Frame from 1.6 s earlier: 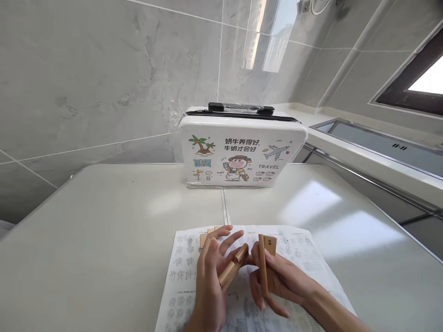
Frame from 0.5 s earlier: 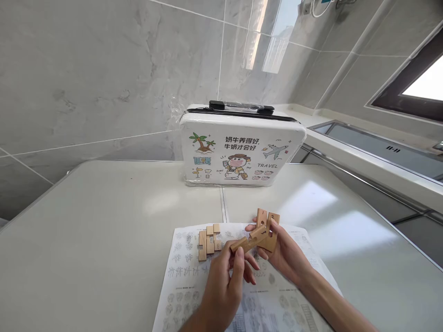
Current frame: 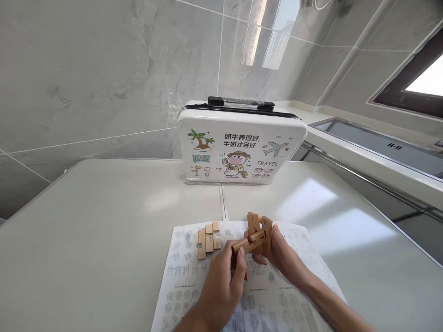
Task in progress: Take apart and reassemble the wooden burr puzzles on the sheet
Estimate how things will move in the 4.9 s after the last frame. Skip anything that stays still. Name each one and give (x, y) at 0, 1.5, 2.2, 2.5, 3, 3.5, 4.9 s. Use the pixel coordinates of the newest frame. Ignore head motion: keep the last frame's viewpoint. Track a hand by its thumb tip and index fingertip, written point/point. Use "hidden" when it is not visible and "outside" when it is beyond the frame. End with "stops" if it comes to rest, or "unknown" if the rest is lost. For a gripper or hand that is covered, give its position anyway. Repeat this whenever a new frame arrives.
dark wooden cross puzzle: (250, 243) (247, 239) (249, 237) (248, 243) (248, 243) (249, 242) (261, 259)
dark wooden slotted piece: (266, 235) (260, 240) (256, 236) (246, 245) (246, 246) (247, 244) (258, 258)
dark wooden notched piece: (253, 224) hidden hidden hidden hidden hidden (288, 241)
left hand: (247, 249)/(250, 268) (235, 237)/(246, 246) (237, 237)/(242, 255) (246, 244)/(254, 262) (245, 243)/(246, 254) (243, 241)/(243, 249) (254, 253)/(255, 264)
right hand: (271, 223)/(247, 218) (266, 246)/(260, 255) (261, 243)/(265, 267) (251, 248)/(255, 275) (252, 249)/(255, 275) (254, 249)/(256, 274) (283, 216)/(274, 226)

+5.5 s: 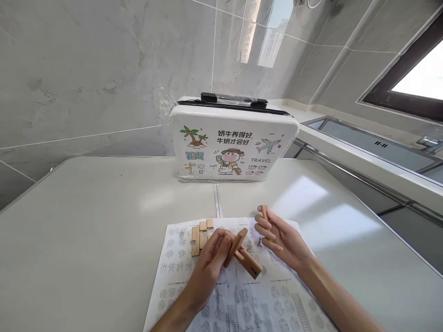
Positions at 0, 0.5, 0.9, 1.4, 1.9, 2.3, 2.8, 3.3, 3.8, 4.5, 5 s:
dark wooden cross puzzle: (239, 253) (242, 263) (251, 279) (242, 263) (239, 262) (240, 265) (239, 273) (241, 283) (266, 253) (292, 223) (294, 222)
dark wooden notched piece: (264, 217) (265, 234) (263, 266) (251, 248) (249, 250) (240, 259) hidden hidden hidden hidden hidden
left hand: (232, 234)/(236, 252) (237, 238)/(238, 258) (248, 251)/(246, 267) (237, 243)/(239, 257) (237, 240)/(235, 258) (239, 247)/(236, 261) (237, 242)/(247, 253) (238, 247)/(249, 247) (236, 238)/(254, 239) (248, 256)/(256, 256) (253, 266)/(255, 261)
right hand: (268, 211)/(264, 215) (269, 232)/(247, 229) (266, 259)/(249, 272) (259, 244)/(250, 245) (254, 248)/(251, 246) (251, 256)/(248, 251) (242, 269)/(245, 261) (250, 284)/(247, 276) (276, 256)/(273, 259) (300, 223)/(305, 232) (312, 225)/(310, 226)

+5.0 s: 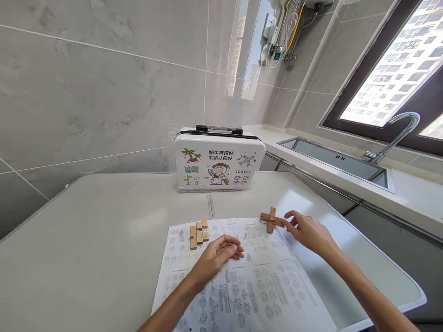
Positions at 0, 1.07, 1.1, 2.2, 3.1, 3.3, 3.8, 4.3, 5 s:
light wooden burr puzzle: (193, 237) (193, 237) (193, 237) (181, 225) (177, 215) (176, 217) (199, 234) (206, 240) (188, 222)
light wooden notched block: (205, 230) (205, 230) (205, 230) (207, 235) (214, 233) (213, 231) (210, 232) (207, 233) (189, 217)
left hand: (238, 246)/(240, 245) (197, 249)/(196, 227) (197, 249)/(195, 228) (194, 228)/(182, 214) (180, 213)/(172, 202) (179, 213)/(181, 213) (204, 240)/(200, 225) (210, 254)/(208, 234) (193, 218)/(189, 216)
right hand: (285, 220)/(285, 222) (212, 246)/(206, 234) (211, 246)/(206, 234) (211, 249)/(211, 244) (217, 244)/(212, 235) (215, 241)/(213, 238) (218, 239)/(213, 231) (216, 239)/(213, 238) (210, 257)/(197, 238)

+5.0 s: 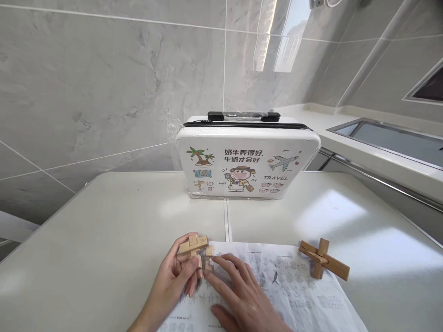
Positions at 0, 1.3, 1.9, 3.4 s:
light wooden burr puzzle: (194, 249) (206, 262) (216, 277) (232, 259)
light wooden notched block: (208, 259) (224, 275) hidden hidden
light wooden notched block: (193, 245) (205, 257) hidden hidden
left hand: (198, 251)/(197, 236) (216, 285)/(207, 247) (220, 298)/(221, 260) (215, 286)/(209, 245)
right hand: (222, 301)/(205, 275) (229, 280)/(222, 272) (230, 292)/(221, 293) (244, 260)/(236, 278)

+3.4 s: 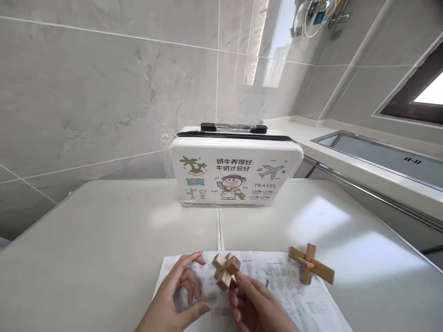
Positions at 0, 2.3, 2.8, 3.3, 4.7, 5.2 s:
light wooden burr puzzle: (226, 270) (281, 252) stops
right hand: (237, 270)/(230, 289) (237, 299)/(262, 317) unknown

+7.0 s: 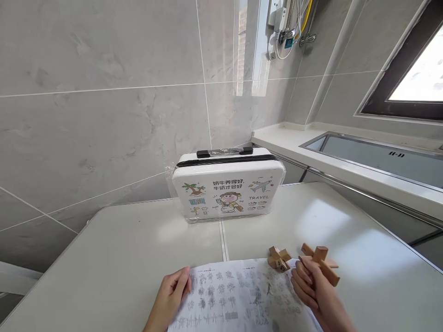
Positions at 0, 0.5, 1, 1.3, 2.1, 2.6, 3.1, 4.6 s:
dark wooden cross puzzle: (319, 262) (261, 284) (239, 277) (241, 280) (245, 285) (241, 288) (240, 286) (251, 269)
left hand: (190, 268)/(185, 296) (244, 289)/(258, 274) (248, 310)/(241, 255) (262, 321)/(242, 254) (262, 320)/(242, 258) (264, 323)/(243, 261) outside/(242, 263) (236, 270)/(244, 276)
right hand: (299, 255)/(308, 286) (246, 304)/(243, 313) (248, 290)/(248, 312) (251, 271)/(248, 296) (254, 273)/(254, 295) (251, 281)/(254, 307) (252, 281)/(262, 313) (262, 273)/(271, 291)

